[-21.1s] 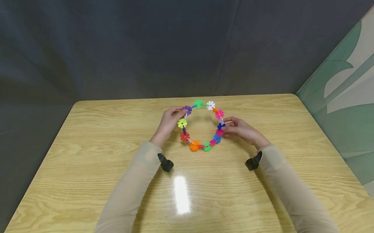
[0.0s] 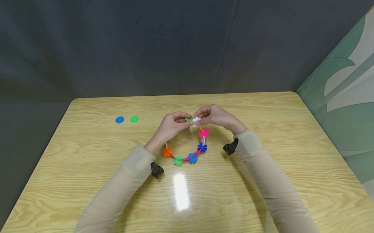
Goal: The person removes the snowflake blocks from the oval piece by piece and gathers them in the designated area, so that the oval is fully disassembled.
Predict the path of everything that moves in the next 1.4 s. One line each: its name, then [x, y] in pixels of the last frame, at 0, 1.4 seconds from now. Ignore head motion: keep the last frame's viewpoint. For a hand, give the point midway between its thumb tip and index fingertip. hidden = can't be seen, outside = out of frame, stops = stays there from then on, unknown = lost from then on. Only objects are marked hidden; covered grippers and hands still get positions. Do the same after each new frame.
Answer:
left hand: [197, 119] [196, 112]

